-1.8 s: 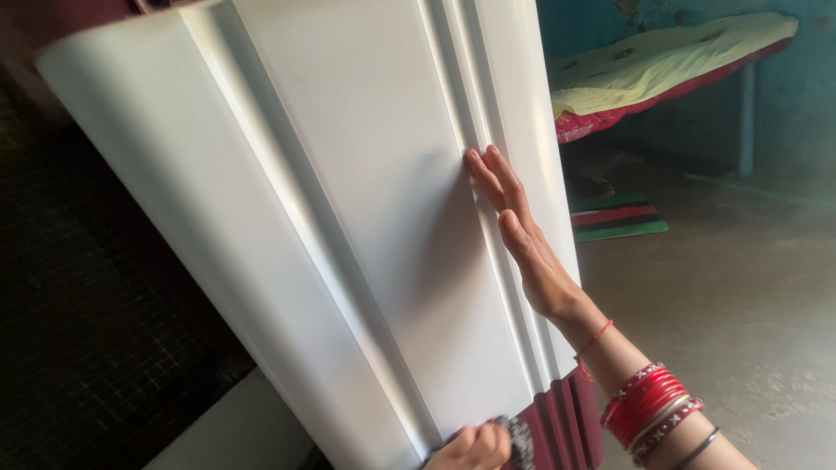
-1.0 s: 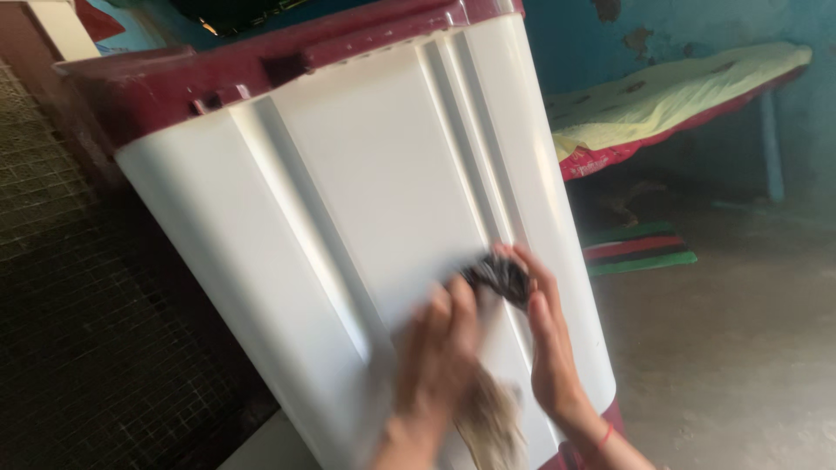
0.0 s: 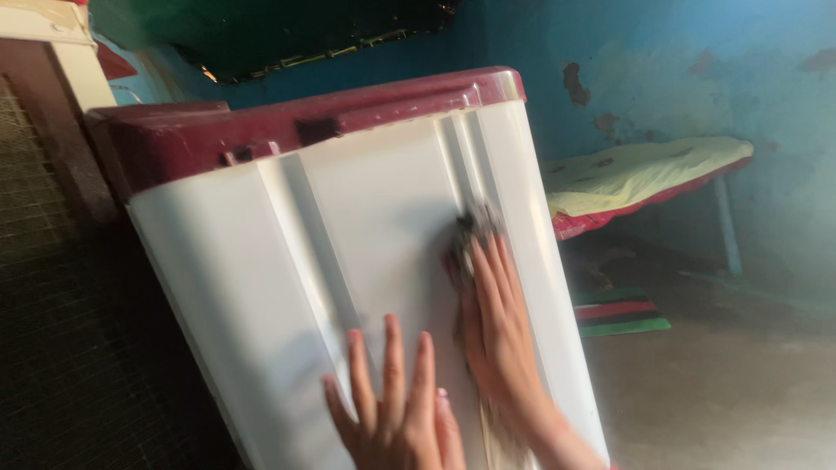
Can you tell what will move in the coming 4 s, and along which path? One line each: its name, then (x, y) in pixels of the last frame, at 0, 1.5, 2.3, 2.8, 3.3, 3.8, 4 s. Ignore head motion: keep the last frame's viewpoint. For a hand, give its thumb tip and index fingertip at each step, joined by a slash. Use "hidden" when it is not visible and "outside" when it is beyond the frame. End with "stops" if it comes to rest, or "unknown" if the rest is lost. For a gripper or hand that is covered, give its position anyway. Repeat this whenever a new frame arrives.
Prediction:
grey and beige cleaning cloth: (473, 268) (622, 427) (610, 391) (456, 237) (437, 211) (429, 198) (226, 175)
left hand: (438, 398)/(419, 342) (464, 414)/(404, 331) (462, 416)/(403, 332) (431, 418)/(380, 357) (409, 389)/(391, 366) (403, 385)/(397, 375) (402, 383)/(397, 377)
right hand: (474, 296)/(477, 248) (605, 433)/(617, 425) (610, 370)/(621, 369) (461, 269)/(455, 213) (445, 195)/(443, 156) (406, 121)/(390, 84) (278, 209)/(248, 171)

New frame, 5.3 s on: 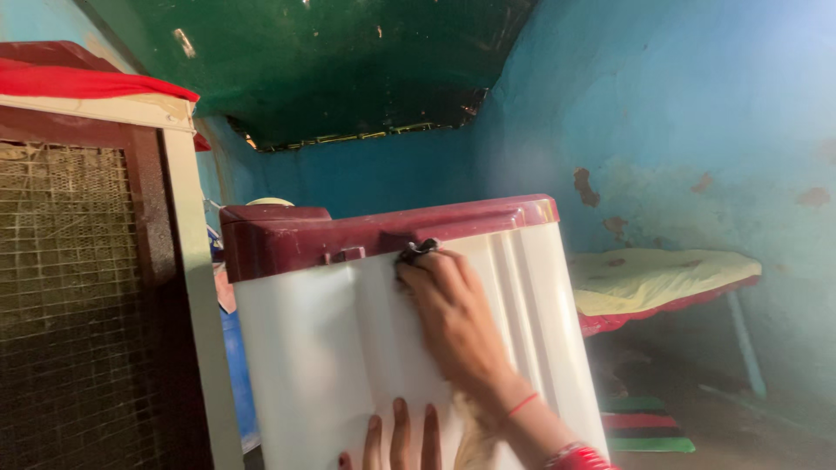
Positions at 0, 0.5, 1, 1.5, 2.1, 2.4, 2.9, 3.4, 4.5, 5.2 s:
grey and beige cleaning cloth: (418, 264) (355, 277) (374, 376) (395, 382) outside (426, 398) outside hidden outside (484, 386)
left hand: (421, 428)/(416, 411) (413, 445)/(408, 423) (386, 456)/(379, 423) outside/(361, 423) (396, 455)/(403, 394) (400, 388)/(379, 333) (430, 377)/(421, 317) (395, 412)/(377, 351) (385, 421)/(378, 372) (396, 437)/(390, 384)
right hand: (428, 298)/(415, 270) (369, 325)/(359, 279) (402, 397)/(384, 372) (418, 403)/(405, 397) (422, 463)/(407, 441) (397, 290)/(385, 276) (408, 431)/(406, 396) unknown

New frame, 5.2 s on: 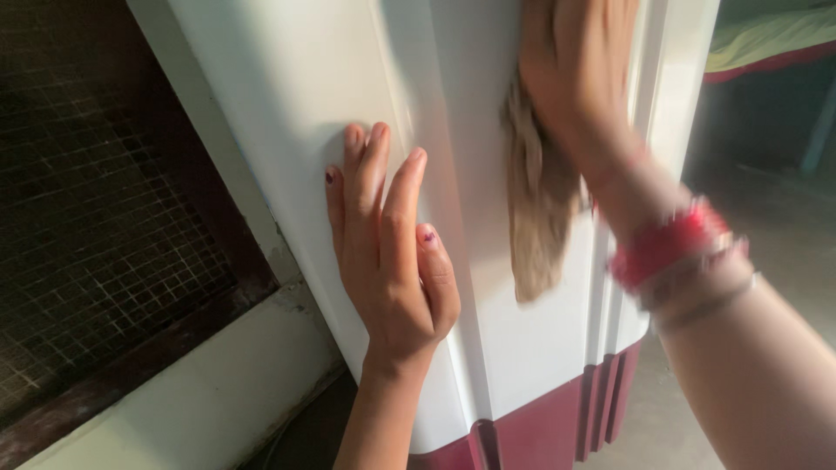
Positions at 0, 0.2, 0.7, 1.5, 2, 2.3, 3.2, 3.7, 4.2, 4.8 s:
grey and beige cleaning cloth: (536, 189) (530, 325) (323, 246) (343, 93) (326, 68) (375, 61) (292, 116) (358, 304) (276, 192) outside
left hand: (420, 227)/(412, 156) (421, 222)/(413, 154) (228, 218)/(233, 141) (387, 171)/(321, 82) outside outside outside (335, 247)/(309, 214) (224, 155)/(227, 102) outside
right hand: (547, 44)/(578, 4) (530, 251)/(536, 222) (365, 259)/(325, 230) (360, 131)/(323, 43) (445, 32)/outside (435, 38)/outside (405, 65)/outside (310, 192)/(223, 105) (325, 241)/(287, 187) outside

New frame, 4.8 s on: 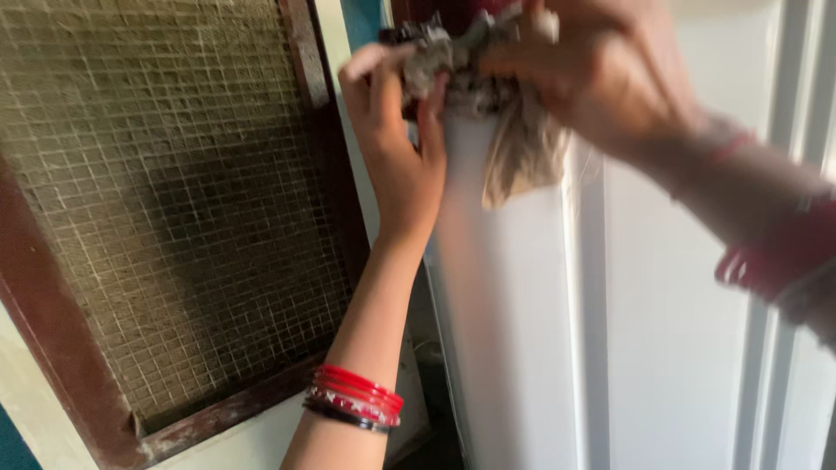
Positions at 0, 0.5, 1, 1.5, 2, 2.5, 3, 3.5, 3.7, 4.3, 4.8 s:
grey and beige cleaning cloth: (483, 91) (482, 405) (483, 307) (489, 234) (503, 420) (459, 101) (510, 437) (498, 356) (514, 456) (562, 461) (567, 373)
left hand: (432, 93)/(425, 54) (472, 419)/(460, 392) (467, 325)/(452, 294) (466, 273)/(456, 240) (516, 438)/(495, 411) (424, 92)/(408, 70) (501, 436)/(501, 425) (501, 375)/(484, 360) (506, 462)/(509, 454) outside (562, 388)/(563, 372)
right hand: (507, 81)/(490, 72) (509, 435)/(501, 410) (520, 332)/(506, 313) (541, 247)/(527, 231) (538, 424)/(546, 416) (482, 84)/(459, 68) (544, 451)/(521, 424) (535, 373)/(521, 355) outside/(528, 452) outside/(574, 459) (588, 384)/(583, 357)

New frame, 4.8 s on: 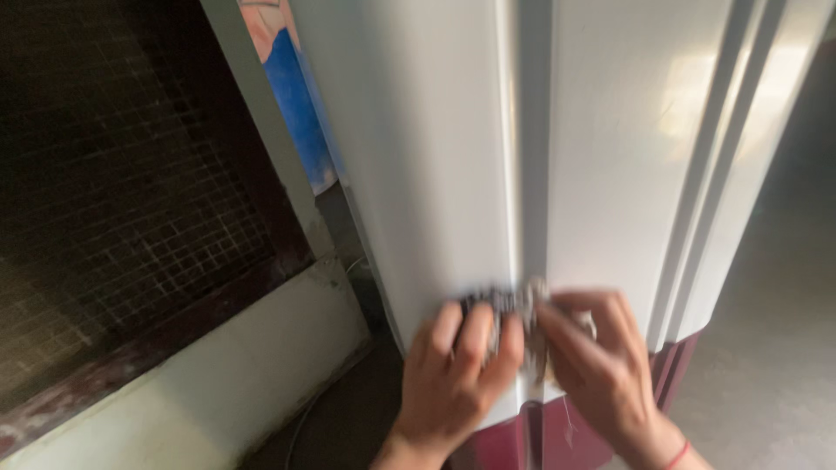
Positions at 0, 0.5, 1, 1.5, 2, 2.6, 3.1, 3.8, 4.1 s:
grey and beige cleaning cloth: (520, 320) (553, 120) (574, 371) (694, 2) (642, 362) (699, 33) (657, 322) (687, 325) (688, 278)
left hand: (514, 337)/(516, 320) (544, 128)/(536, 95) (582, 382)/(578, 381) (678, 19)/outside (674, 398)/(679, 367) (568, 222)/(581, 96) (573, 237)/(570, 116) (572, 236)/(569, 126) (575, 255)/(568, 147)
right hand: (542, 329)/(537, 300) (577, 153)/(571, 133) (584, 390)/(585, 377) (743, 55)/(740, 43) (619, 367)/(630, 342) (756, 47)/outside (654, 333)/(653, 317) (684, 327)/(699, 306) (669, 302)/(681, 270)

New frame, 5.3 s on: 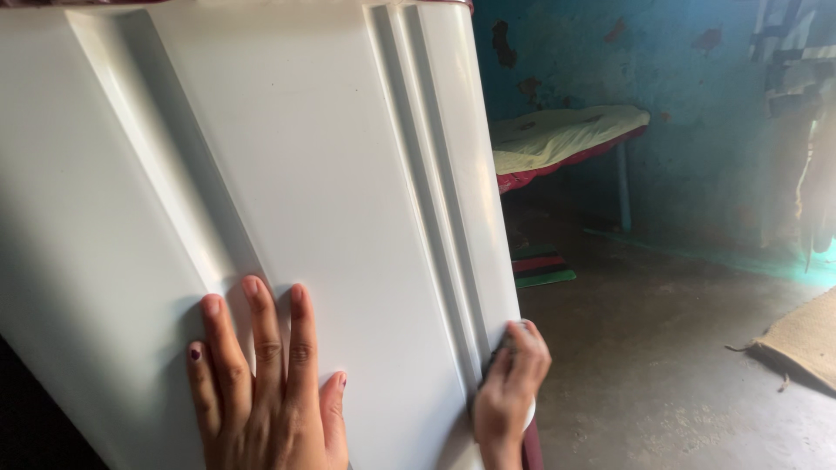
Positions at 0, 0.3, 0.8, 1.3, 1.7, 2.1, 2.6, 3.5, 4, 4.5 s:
grey and beige cleaning cloth: (496, 363) (525, 391) (507, 439) (524, 395) (478, 198) (376, 104) (300, 50) (156, 97) (160, 132) outside
left hand: (340, 374)/(293, 286) (345, 368)/(297, 284) (347, 362)/(304, 279) (344, 373)/(299, 282) (331, 381)/(295, 309) (254, 326)/(271, 322) (243, 331)/(214, 310) (227, 345)/(199, 307) (201, 401)/(112, 318) outside
right hand: (505, 353)/(511, 327) (539, 349)/(529, 342) (512, 436)/(531, 418) (540, 373)/(541, 360) (493, 160)/(496, 129) (396, 159)/(372, 114) (319, 123)/(280, 55) (211, 165)/(129, 127) (115, 200)/(37, 106) outside

